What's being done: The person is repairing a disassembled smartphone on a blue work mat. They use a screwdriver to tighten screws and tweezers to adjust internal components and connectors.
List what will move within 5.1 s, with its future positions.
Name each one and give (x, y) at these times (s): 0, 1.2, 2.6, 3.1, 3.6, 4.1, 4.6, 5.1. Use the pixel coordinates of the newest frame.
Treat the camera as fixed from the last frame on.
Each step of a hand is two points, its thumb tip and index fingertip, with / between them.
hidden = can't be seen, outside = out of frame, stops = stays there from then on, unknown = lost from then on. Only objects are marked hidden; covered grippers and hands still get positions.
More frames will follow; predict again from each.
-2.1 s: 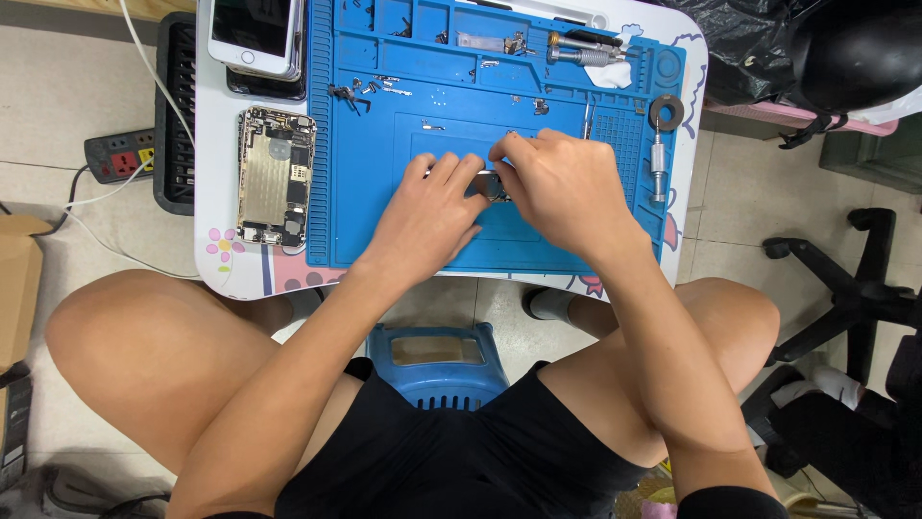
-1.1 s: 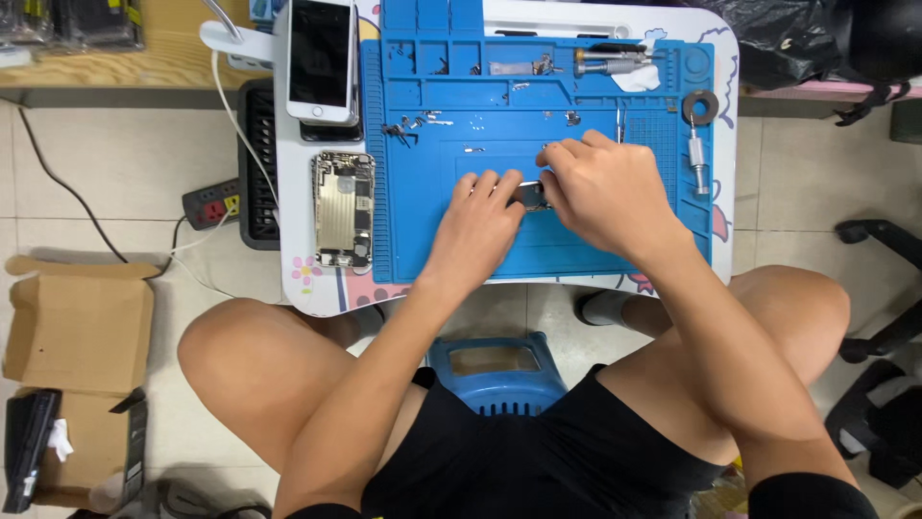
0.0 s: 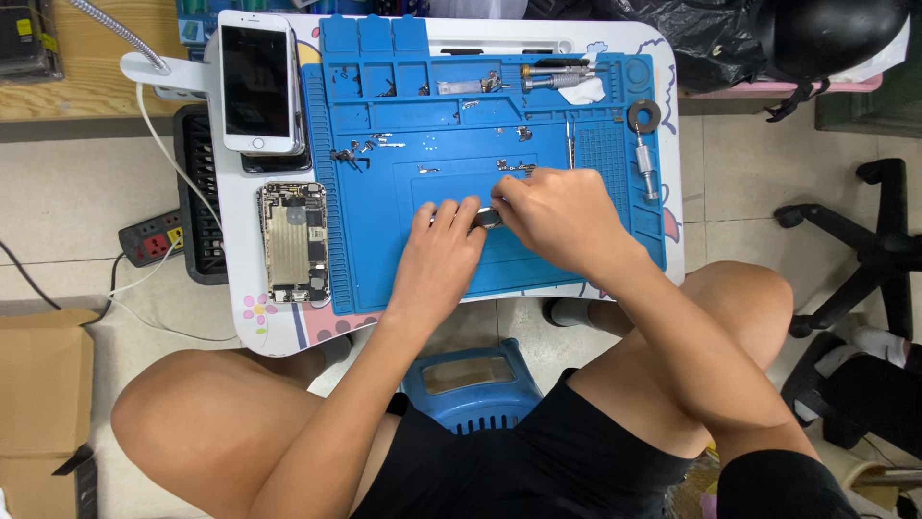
light blue precision screwdriver: hidden hidden (630, 165) (620, 102) (575, 148) (545, 215) stops
left hand: (469, 241)/(474, 238) (469, 248)/(476, 236) (469, 235)/(488, 225) (478, 232)/(498, 197) (500, 227)/(498, 209) (492, 208)/(497, 204) (486, 94)/(485, 108) (476, 102)/(479, 116)
right hand: (510, 197)/(514, 200) (504, 195)/(509, 192) (638, 149)/(626, 156) (660, 93)/(619, 92) (553, 140)/(537, 131) (511, 199)/(519, 192) (514, 196)/(525, 195) (516, 196)/(526, 191)

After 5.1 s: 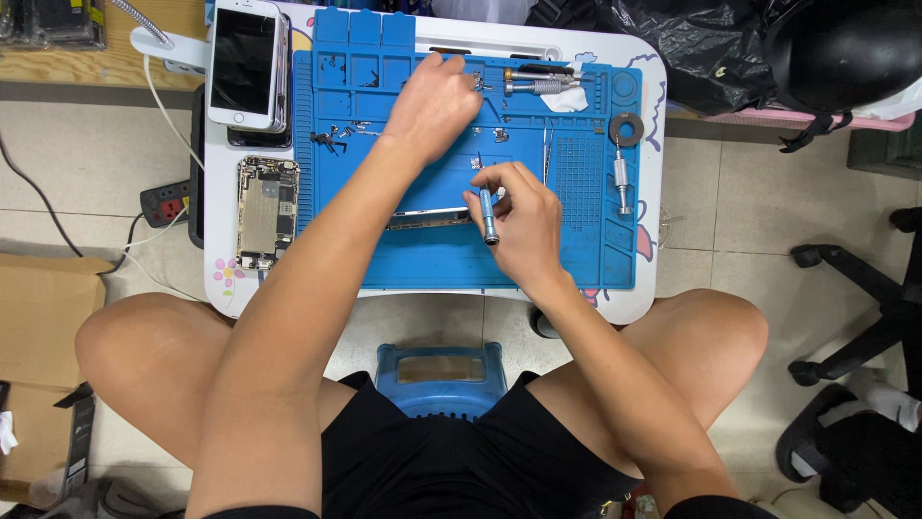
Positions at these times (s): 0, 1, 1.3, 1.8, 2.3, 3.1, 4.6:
light blue precision screwdriver: (487, 213) (484, 206) (488, 208) (490, 212) (520, 175) (504, 185) (509, 185)
left hand: (457, 102)/(458, 115) (448, 120)/(448, 134) (407, 194)/(410, 208) (413, 185)/(417, 193) (408, 181)/(416, 190) (421, 185)/(424, 194) (435, 193)/(440, 188)
right hand: (466, 193)/(474, 188) (462, 192)/(469, 183) (468, 191)/(470, 181) (464, 192)/(473, 185) (497, 168)/(492, 171) (474, 183)/(476, 183) (484, 181)/(484, 183)

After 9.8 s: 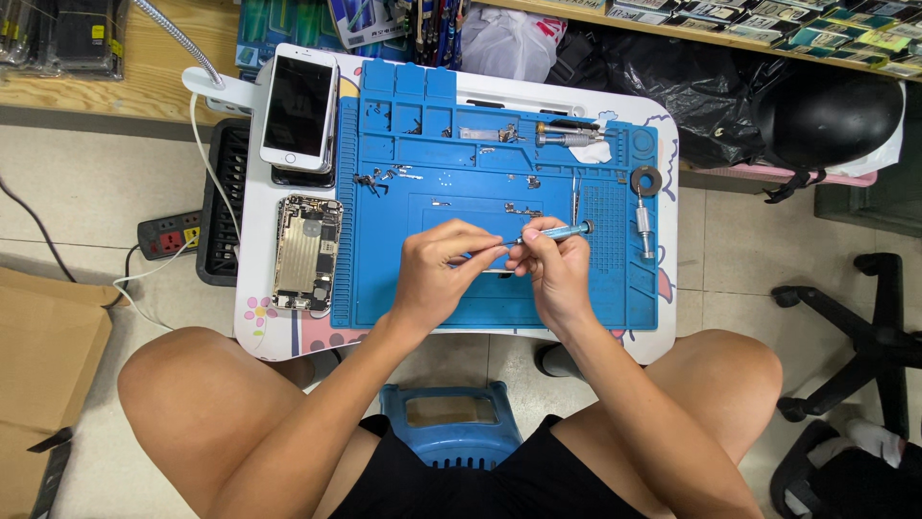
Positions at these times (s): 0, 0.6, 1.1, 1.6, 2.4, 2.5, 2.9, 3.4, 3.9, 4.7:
light blue precision screwdriver: (555, 232) (553, 234) (555, 229) (585, 228) (525, 234) (521, 234) (517, 237) (518, 241) (518, 241) (500, 238)
opened smartphone with attached white screen: (488, 271) (488, 271) (488, 271) (482, 264) (476, 256) stops
left hand: (496, 247)/(504, 238) (495, 250)/(503, 236) (493, 277)/(499, 253) (474, 266)/(479, 257) (474, 267)/(481, 244) (474, 268)/(481, 245) (473, 268)/(480, 244) (472, 266)/(480, 244) (475, 268)/(477, 249) (470, 264)/(474, 242)
right hand: (528, 230)/(525, 231) (526, 232)/(522, 234) (558, 219)/(538, 223) (562, 220)/(558, 226) (498, 226)/(509, 243) (495, 227)/(509, 242) (489, 229)/(503, 245) (491, 229)/(505, 245) (493, 229)/(505, 247) (486, 230)/(487, 235)

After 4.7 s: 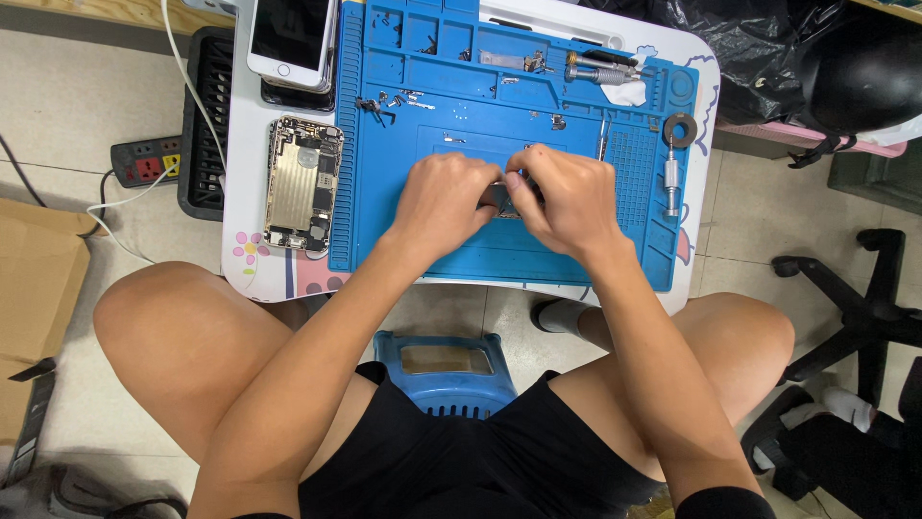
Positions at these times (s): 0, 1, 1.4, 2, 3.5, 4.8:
left hand: (484, 208)/(491, 184) (486, 206)/(479, 194) stops
right hand: (511, 168)/(511, 174) (508, 169)/(499, 163) (511, 169)/(503, 163) (507, 164)/(504, 161) (505, 164)/(502, 155) (509, 167)/(506, 162)

